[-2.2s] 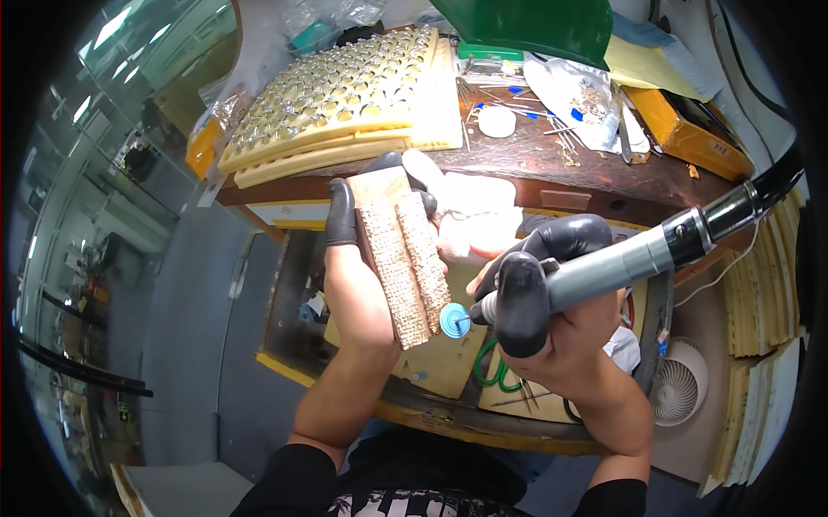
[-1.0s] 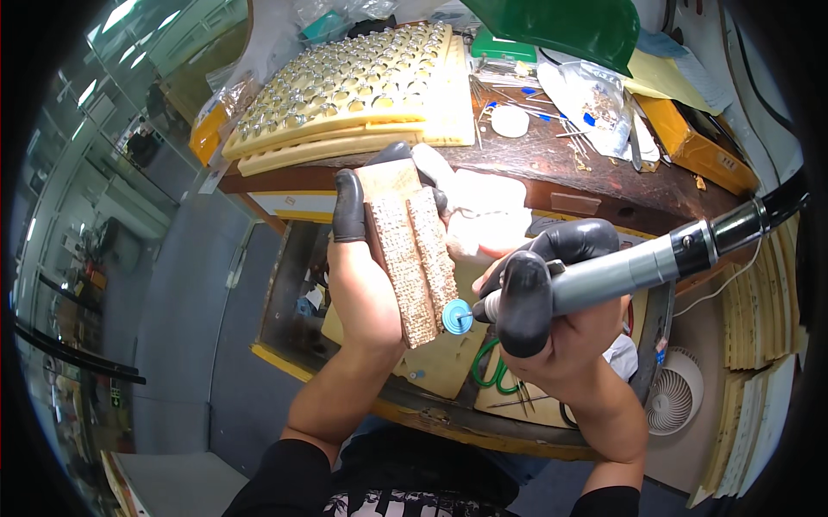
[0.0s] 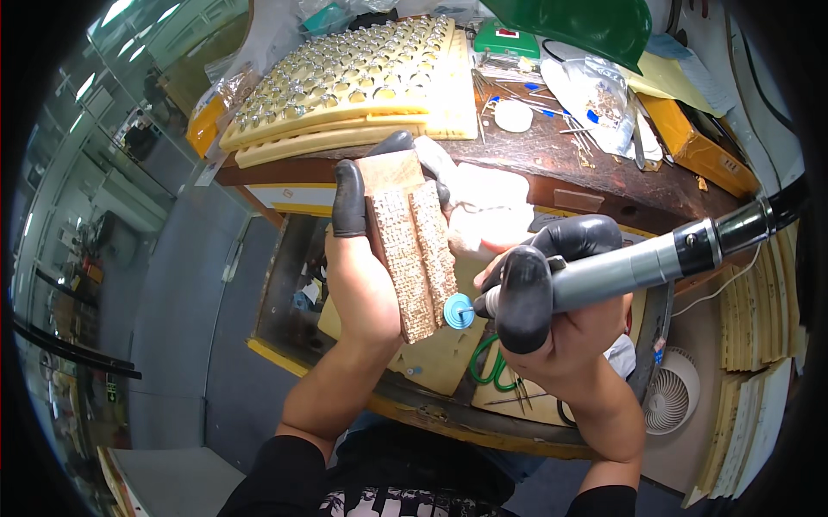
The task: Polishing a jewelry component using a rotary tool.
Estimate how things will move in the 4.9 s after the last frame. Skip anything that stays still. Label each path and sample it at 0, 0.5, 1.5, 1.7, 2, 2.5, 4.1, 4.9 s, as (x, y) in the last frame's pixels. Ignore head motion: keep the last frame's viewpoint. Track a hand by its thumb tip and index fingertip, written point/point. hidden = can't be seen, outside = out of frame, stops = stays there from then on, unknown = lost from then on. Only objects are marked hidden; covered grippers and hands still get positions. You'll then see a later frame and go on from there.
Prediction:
right hand: (500, 270)/(512, 248) (502, 274)/(515, 248) (498, 275)/(527, 240) (496, 274)/(525, 237) (497, 276)/(522, 239) (501, 279)/(519, 252) (484, 289)/(495, 259) (486, 292)/(498, 265)

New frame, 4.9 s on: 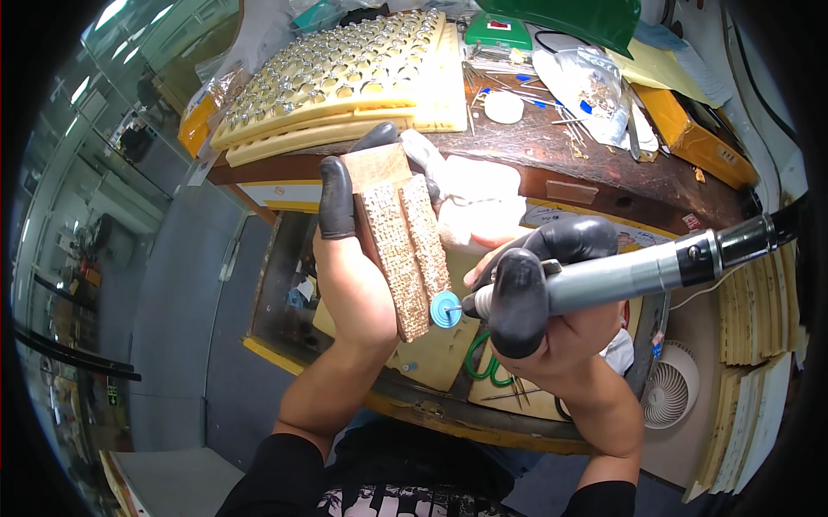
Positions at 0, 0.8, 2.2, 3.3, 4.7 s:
left hand: (318, 171)/(392, 141) (309, 178)/(384, 142) (308, 184)/(380, 145) (305, 183)/(371, 139) (308, 176)/(385, 139)
right hand: (477, 288)/(489, 260) (487, 282)/(499, 244) (490, 279)/(511, 237) (485, 277)/(505, 243) (477, 276)/(488, 248)

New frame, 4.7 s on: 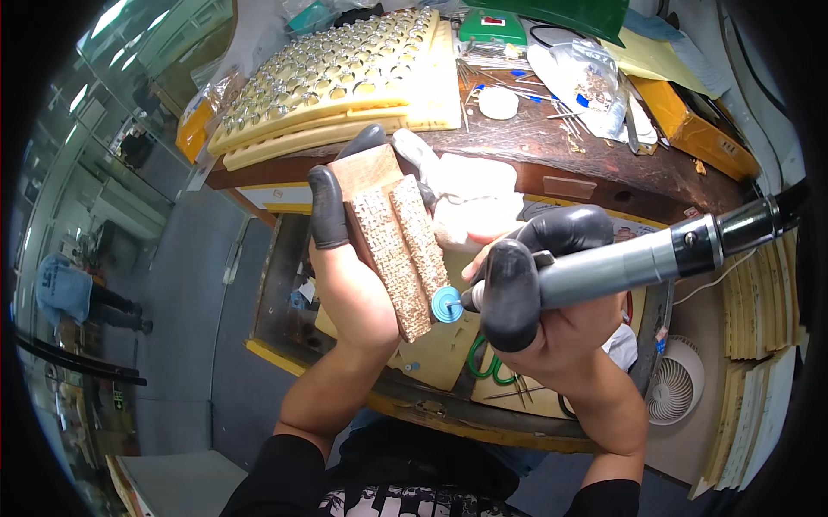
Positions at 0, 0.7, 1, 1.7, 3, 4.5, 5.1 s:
right hand: (472, 276)/(483, 247) (474, 269)/(481, 249) (475, 265)/(485, 247) (475, 267)/(483, 257) (477, 269)/(494, 236) (479, 272)/(488, 267) (476, 270)/(485, 263)

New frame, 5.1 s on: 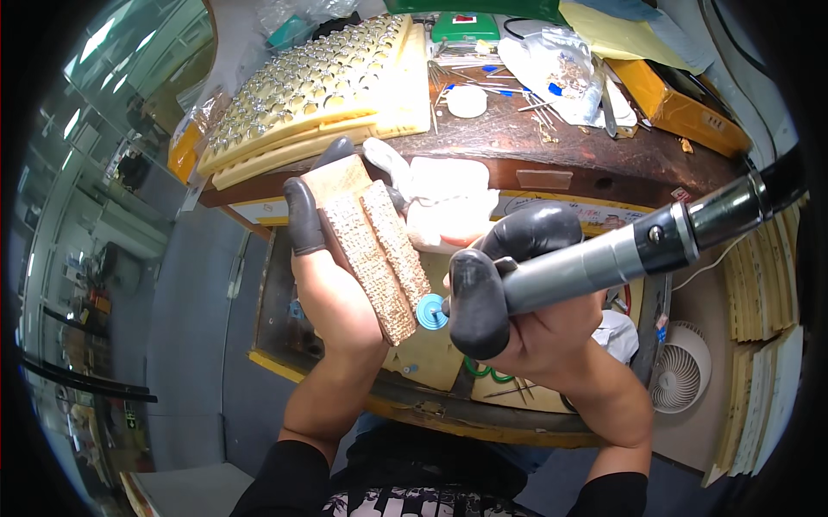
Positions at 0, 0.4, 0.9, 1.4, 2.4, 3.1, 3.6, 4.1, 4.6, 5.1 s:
gray rotary tool with blue polishing disc: (587, 265) (576, 264) (570, 262) (564, 261) (581, 262) (573, 261) (574, 261) (572, 264) (557, 252) (574, 257)
right hand: (448, 269)/(459, 262) (450, 261)/(467, 265) (443, 260)/(473, 269) (442, 260)/(463, 260) (454, 263)/(472, 268) stops

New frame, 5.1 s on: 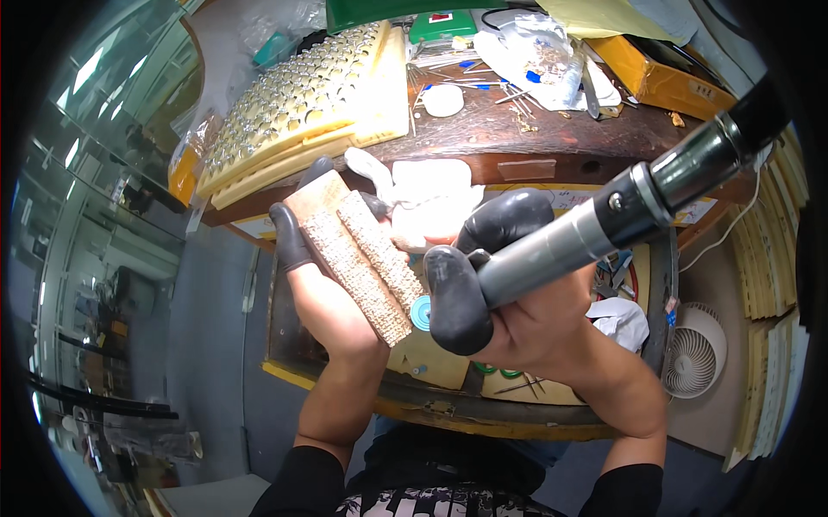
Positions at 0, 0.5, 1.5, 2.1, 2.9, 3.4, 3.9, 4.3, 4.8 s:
gray rotary tool with blue polishing disc: (558, 247) (559, 250) (583, 245) (587, 242) (582, 238) (594, 241) (590, 242) (581, 247) (581, 240)
right hand: (426, 256)/(452, 261) (430, 254)/(451, 261) (447, 258)/(456, 245) (449, 270)/(454, 254) (451, 273)/(458, 248) (455, 267)/(468, 237) (449, 262)/(460, 256) (442, 259)/(449, 258) (453, 257)/(461, 236)

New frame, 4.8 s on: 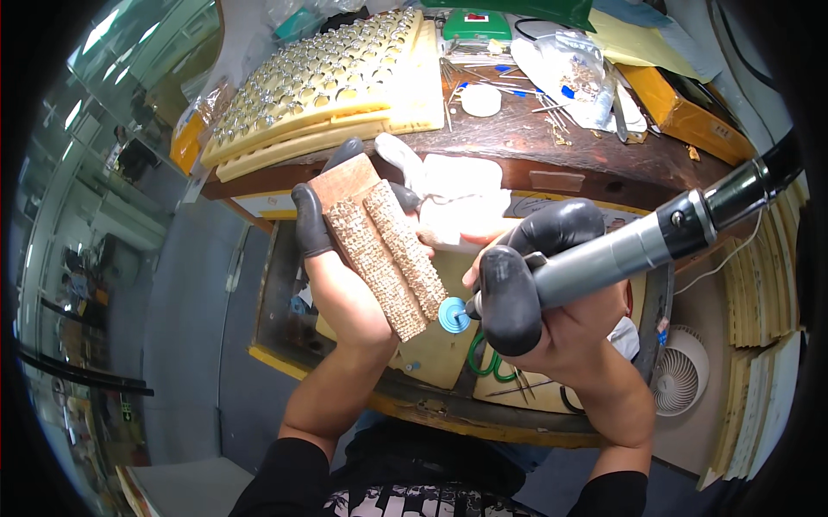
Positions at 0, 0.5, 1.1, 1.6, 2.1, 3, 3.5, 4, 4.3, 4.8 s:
gray rotary tool with blue polishing disc: (608, 256) (604, 261) (599, 261) (602, 266) (596, 265) stops
right hand: (484, 257)/(494, 237) (480, 257)/(493, 239) (482, 257)/(492, 241) (479, 258)/(486, 250) (477, 258)/(484, 254) (472, 260)/(484, 267) (472, 262)/(483, 265) (478, 258)/(487, 266) (479, 259)/(487, 264) (469, 265)/(485, 266)

